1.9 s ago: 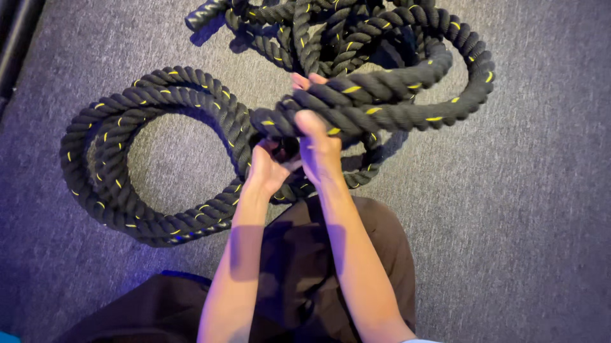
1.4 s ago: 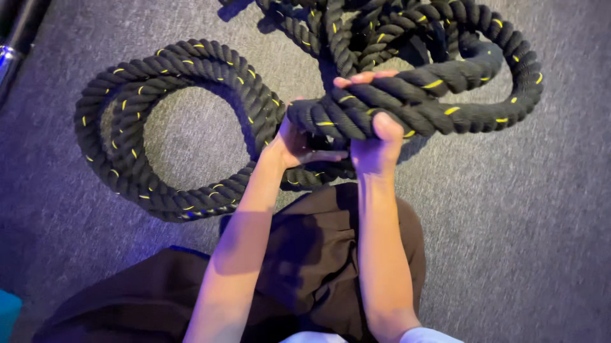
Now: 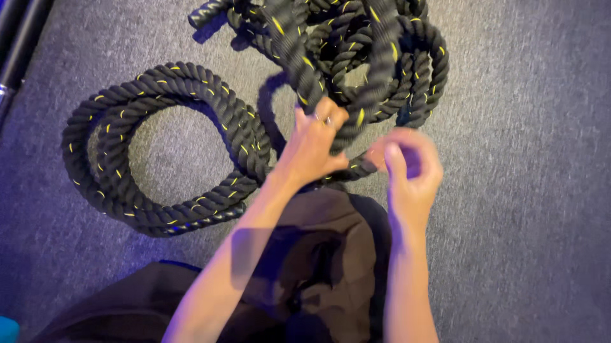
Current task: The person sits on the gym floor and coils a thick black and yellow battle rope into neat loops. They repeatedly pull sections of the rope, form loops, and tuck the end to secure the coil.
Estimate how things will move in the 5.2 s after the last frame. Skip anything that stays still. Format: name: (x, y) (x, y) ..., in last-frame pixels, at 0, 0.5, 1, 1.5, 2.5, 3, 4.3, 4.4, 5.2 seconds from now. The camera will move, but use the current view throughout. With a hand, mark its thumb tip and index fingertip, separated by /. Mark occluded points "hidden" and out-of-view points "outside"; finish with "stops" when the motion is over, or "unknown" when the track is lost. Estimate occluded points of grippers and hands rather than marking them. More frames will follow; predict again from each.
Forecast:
black and yellow battle rope: (301, 86) (320, 104) (317, 119) (250, 153) (226, 142) (238, 136) (230, 139) (230, 138) (263, 120)
left hand: (343, 158)/(344, 118) (362, 171)/(371, 171) (199, 200)/(209, 195) (117, 182)/(90, 203) (126, 176)/(49, 164) (127, 141)/(56, 116) (118, 206)/(86, 216) (120, 210)/(91, 221) (188, 203)/(168, 154)
right hand: (392, 143)/(390, 142) (331, 125)/(383, 53) (403, 125)/(399, 90) (368, 141)/(362, 111) (225, 186)/(218, 147) (216, 187)/(238, 202) (226, 194)/(206, 188) (235, 188)/(209, 176) (223, 195)/(246, 192)

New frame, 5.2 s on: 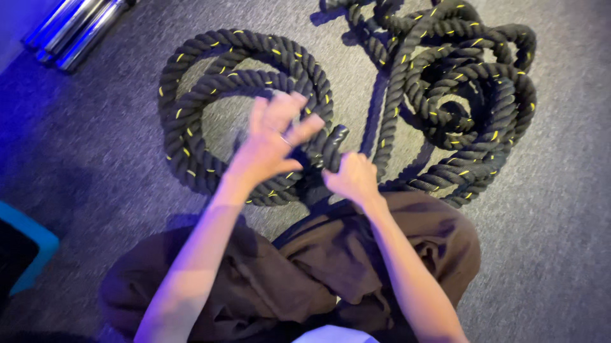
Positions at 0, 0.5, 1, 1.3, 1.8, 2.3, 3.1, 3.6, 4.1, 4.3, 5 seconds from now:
black and yellow battle rope: (387, 114) (379, 114) (392, 134) (386, 158) (388, 106) (379, 109) (343, 111) (344, 106) (350, 100) (350, 103) (378, 128)
left hand: (294, 169)/(320, 118) (311, 177)/(320, 146) (313, 154)/(320, 136) (309, 132)/(321, 137) (321, 153)/(327, 144) (342, 183)/(324, 168) (329, 152)/(310, 143) (332, 160)/(311, 151) (336, 159)/(314, 145) (339, 157)/(318, 142) (351, 182)/(335, 163)
right hand: (322, 171)/(339, 175) (392, 99)/(421, 97) (406, 90)/(415, 83) (467, 91)/(499, 91) (428, 98)/(438, 77) (399, 91)/(420, 55) (422, 127)/(423, 114) (374, 126)/(380, 118) (421, 156)/(419, 141) (472, 179)/(466, 173) (403, 64)/(403, 75)

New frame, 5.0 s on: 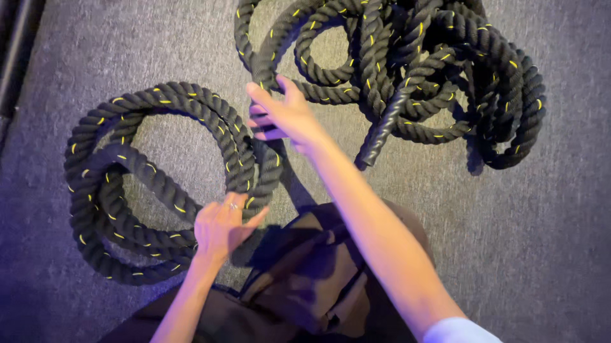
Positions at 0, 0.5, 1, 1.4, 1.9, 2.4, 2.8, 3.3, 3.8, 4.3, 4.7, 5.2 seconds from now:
black and yellow battle rope: (269, 148) (288, 120) (256, 104) (229, 129) (277, 140) (267, 122) (289, 108) (322, 112) (343, 124) (286, 132) (288, 132) (286, 151)
left hand: (268, 211)/(245, 198) (274, 235)/(252, 221) (270, 223)/(262, 197) (162, 130)/(234, 100) (266, 90)/(273, 109) (291, 131)/(287, 123) (303, 130)/(300, 126) (330, 198)/(314, 180) (329, 193)/(316, 164) (297, 11)/(319, 49) (285, 130)/(304, 140) (278, 231)/(283, 216)
right hand: (246, 83)/(277, 79) (277, 71)/(277, 76) (234, 113)/(233, 50) (220, 158)/(213, 120) (318, 179)/(307, 126) (336, 147)/(335, 125) (354, 97)/(350, 79) (299, 26)/(303, 23) outside (295, 182)/(294, 99) (324, 66)/(322, 86) (288, 86)/(299, 83)

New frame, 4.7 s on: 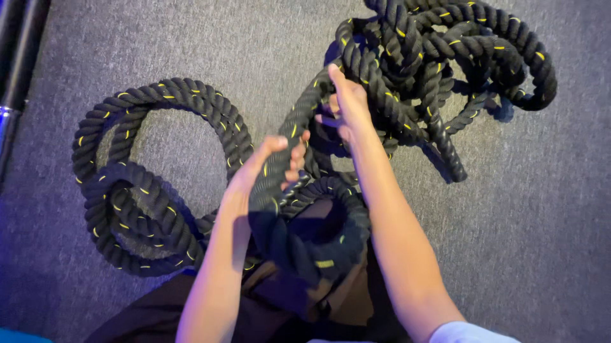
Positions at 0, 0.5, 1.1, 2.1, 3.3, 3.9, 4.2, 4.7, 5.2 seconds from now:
black and yellow battle rope: (291, 133) (289, 152) (242, 110) (302, 122) (258, 148) (293, 140) (305, 144) (271, 132) (286, 114)
left hand: (288, 133)/(306, 143) (279, 231)/(284, 216) (267, 136)/(259, 119) (300, 172)/(289, 123) (257, 87)/(272, 89) (306, 179)/(310, 154) (298, 208)/(303, 161) (265, 126)/(259, 112) (297, 156)/(277, 131)
right hand: (329, 67)/(326, 87) (292, 87)/(303, 84) (233, 177)/(226, 120) (312, 114)/(310, 118) (280, 210)/(270, 187) (289, 88)/(291, 104) (314, 81)/(315, 74) (254, 198)/(273, 150) (279, 153)/(278, 93)

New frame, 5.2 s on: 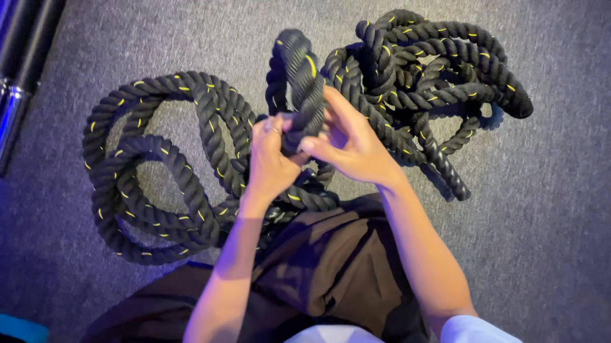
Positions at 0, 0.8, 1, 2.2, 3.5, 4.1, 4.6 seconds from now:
black and yellow battle rope: (305, 110) (300, 102) (304, 98) (297, 123) (225, 144) (271, 139) (227, 156)
left hand: (311, 151)/(293, 126) (279, 157)/(271, 154) (229, 178)/(243, 167) (258, 151)/(254, 144) (221, 215)/(200, 210) (204, 213)/(195, 214) (205, 208)/(197, 211)
right hand: (299, 145)/(302, 88) (372, 104)/(383, 77) (398, 75)/(414, 32) (397, 65)/(406, 55) (229, 185)/(233, 159) (435, 51)/(426, 60) (251, 151)/(236, 130)

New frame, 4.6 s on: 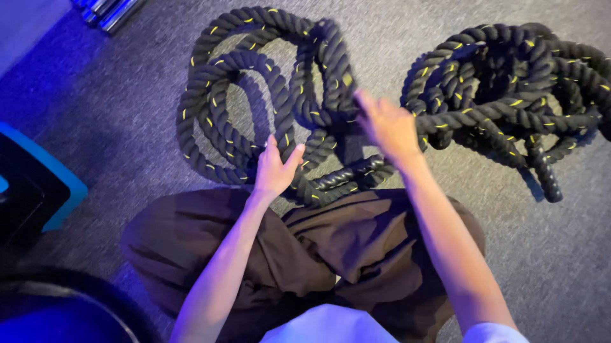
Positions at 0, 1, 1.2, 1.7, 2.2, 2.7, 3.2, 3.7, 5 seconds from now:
black and yellow battle rope: (344, 110) (341, 105) (370, 83) (394, 67) (381, 67) (348, 73) (354, 75) (365, 72) (353, 74)
left hand: (301, 146)/(288, 146) (299, 76)/(291, 53) (287, 137)/(291, 126) (326, 112)/(323, 127) (251, 89)/(239, 86) (242, 106)/(209, 71) (197, 88)/(170, 94) (257, 106)/(213, 53) (232, 97)/(193, 82)
right hand: (364, 115)/(365, 90) (351, 116)/(350, 149) (364, 119)/(362, 113) (402, 139)/(389, 125) (375, 79)/(389, 60) (348, 101)/(365, 71) (350, 99)/(361, 88) (348, 97)/(363, 99) (313, 168)/(279, 127)

